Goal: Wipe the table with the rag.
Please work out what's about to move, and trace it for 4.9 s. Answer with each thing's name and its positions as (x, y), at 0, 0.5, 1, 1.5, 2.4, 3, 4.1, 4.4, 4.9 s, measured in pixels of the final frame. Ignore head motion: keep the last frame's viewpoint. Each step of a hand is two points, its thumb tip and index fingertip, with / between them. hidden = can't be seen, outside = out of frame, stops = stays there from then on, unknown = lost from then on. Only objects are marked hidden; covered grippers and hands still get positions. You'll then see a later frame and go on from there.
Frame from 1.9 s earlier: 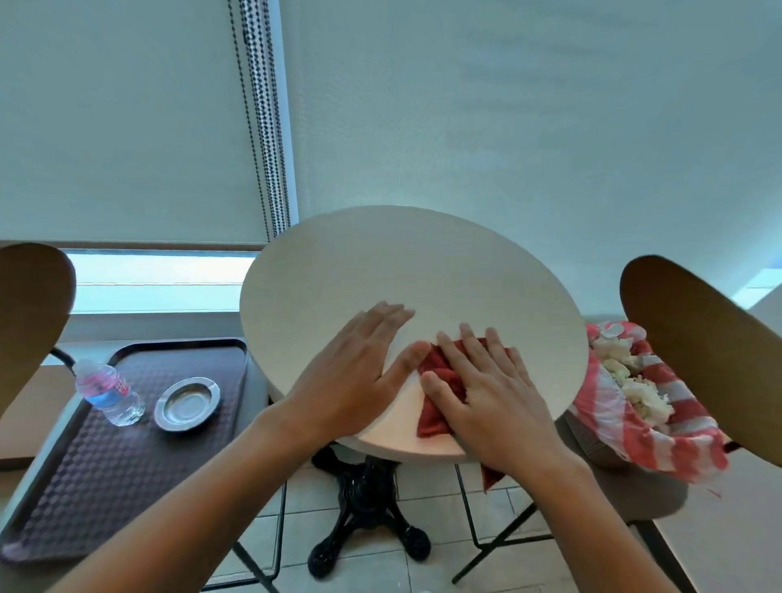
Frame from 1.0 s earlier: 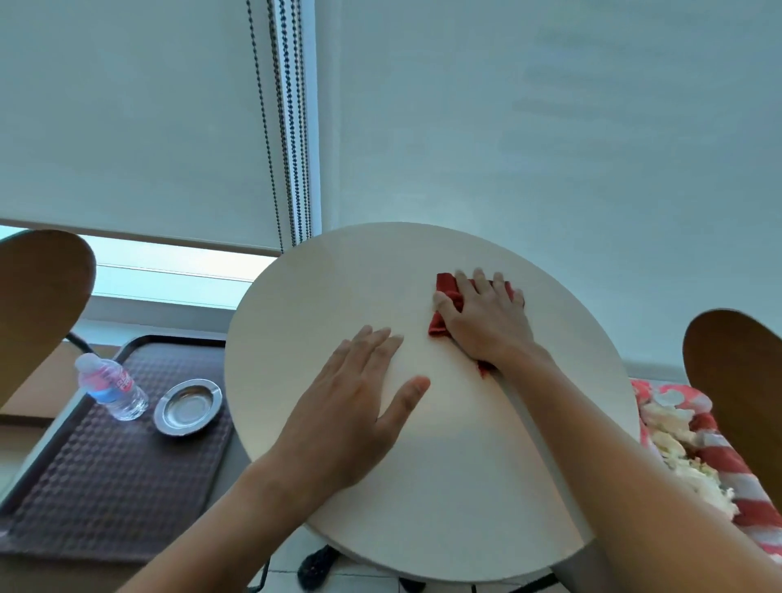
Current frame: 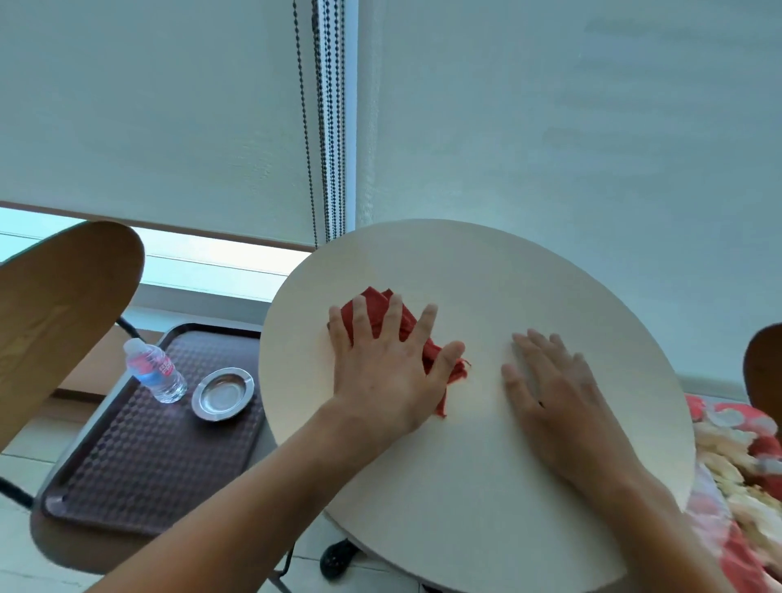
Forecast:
red rag: (393, 336) (325, 305) (330, 358) (299, 356) (293, 426) (312, 494) (143, 526) (144, 446) (177, 492)
left hand: (458, 339)/(432, 293) (373, 293)/(356, 261) (335, 326)/(326, 292) (260, 384)/(299, 308) (261, 433)/(305, 374) (269, 512)/(324, 439) (103, 561)/(124, 538) (95, 469)/(121, 435) (152, 516)/(160, 474)
right hand: (511, 366)/(517, 326) (504, 371)/(508, 332) (353, 387)/(363, 323) (227, 378)/(305, 310) (269, 475)/(291, 392) (304, 560)/(300, 466) (148, 542)/(147, 526) (154, 457)/(155, 431) (169, 523)/(195, 465)

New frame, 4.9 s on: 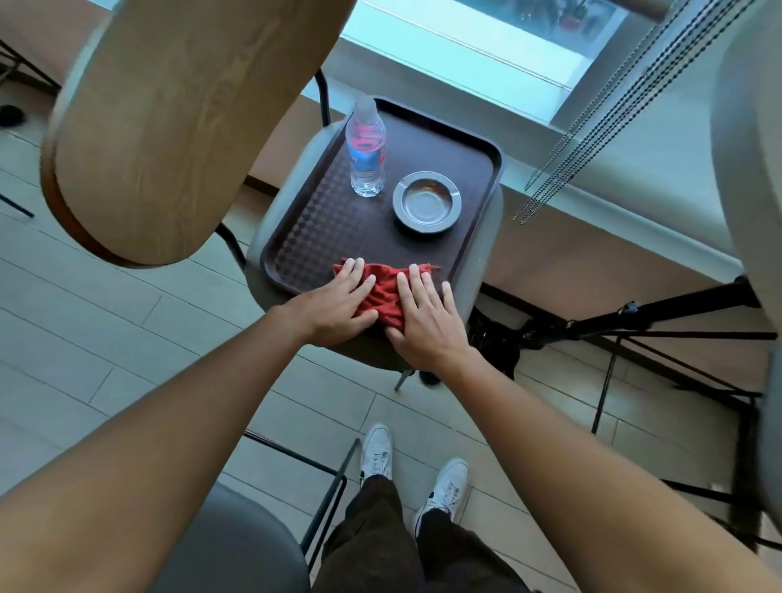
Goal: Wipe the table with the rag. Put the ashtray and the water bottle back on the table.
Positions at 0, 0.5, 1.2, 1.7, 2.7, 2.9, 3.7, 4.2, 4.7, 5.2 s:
red rag: (385, 293) (395, 280) (395, 293) stops
round metal ashtray: (426, 202) (426, 202) (426, 202) (426, 202) (427, 201) (425, 200) (451, 215) (491, 256) (552, 211) outside
left hand: (375, 312)/(371, 271) (382, 294)/(387, 257) (397, 273)/(383, 244) (404, 240)/(395, 233) (395, 207)/(393, 199) (392, 207)/(392, 200) (412, 214)/(407, 201) (439, 250)/(426, 232) (474, 174)/(442, 142) outside/(728, 90)
right hand: (386, 321)/(405, 273) (391, 308)/(406, 269) (425, 281)/(440, 251) (448, 237)/(458, 235) (456, 206)/(459, 192) (456, 207)/(453, 195) (484, 227)/(480, 215) (537, 266)/(522, 256) (638, 230)/(631, 269) outside

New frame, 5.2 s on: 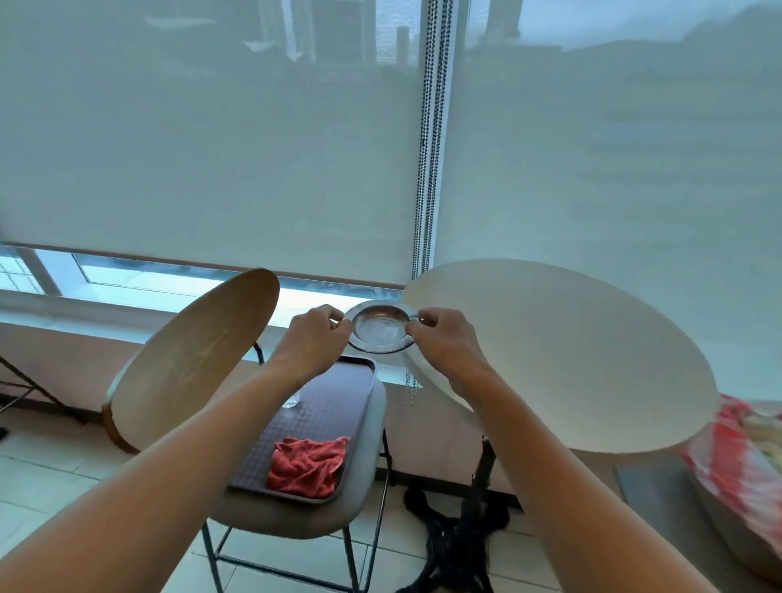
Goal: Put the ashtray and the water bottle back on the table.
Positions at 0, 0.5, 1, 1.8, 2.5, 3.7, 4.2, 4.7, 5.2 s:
round metal ashtray: (380, 328) (506, 313) (558, 300) (567, 282) stops
left hand: (347, 316)/(345, 318) (474, 303)/(464, 303) (533, 288)/(520, 286) (540, 274)/(535, 273) (543, 268)/(533, 269) (436, 300)/(421, 287) (324, 329)/(313, 316) (268, 373)/(254, 365) (282, 378)/(265, 372)
right hand: (413, 326)/(423, 342) (543, 314)/(553, 325) (595, 302)/(601, 311) (601, 285)/(619, 286) (602, 280)/(609, 268) (462, 302)/(468, 282) (348, 328)/(354, 304) (293, 371)/(302, 351) (290, 397)/(308, 383)

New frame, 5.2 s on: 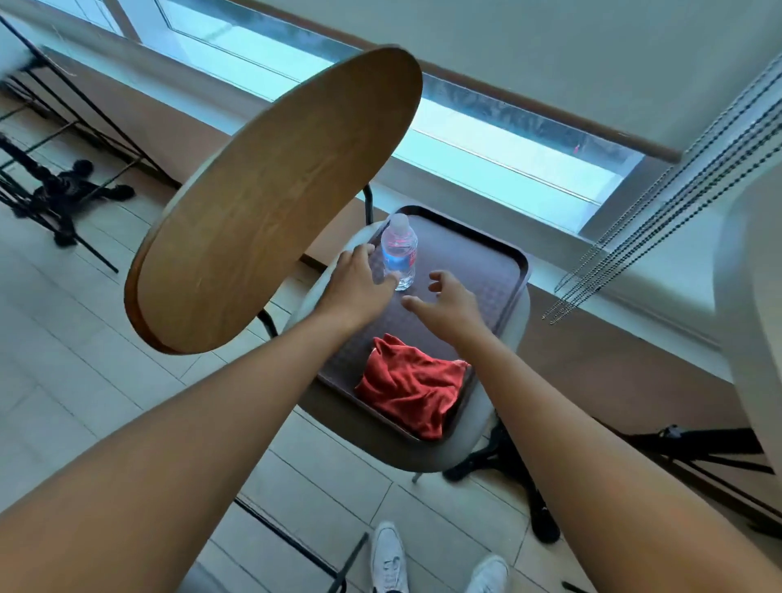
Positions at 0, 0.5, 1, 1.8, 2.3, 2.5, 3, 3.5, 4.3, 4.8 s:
water bottle with pink and blue label: (398, 253) (398, 247) (396, 247) (454, 235) (767, 40) outside outside outside outside outside
left hand: (400, 273)/(375, 250) (420, 257)/(387, 223) (412, 254)/(388, 228) (490, 250)/(450, 186) outside unknown
right hand: (404, 300)/(430, 278) (385, 289)/(410, 265) (382, 276)/(397, 259) (421, 283)/(439, 257) (630, 186)/(647, 137) outside outside outside outside outside

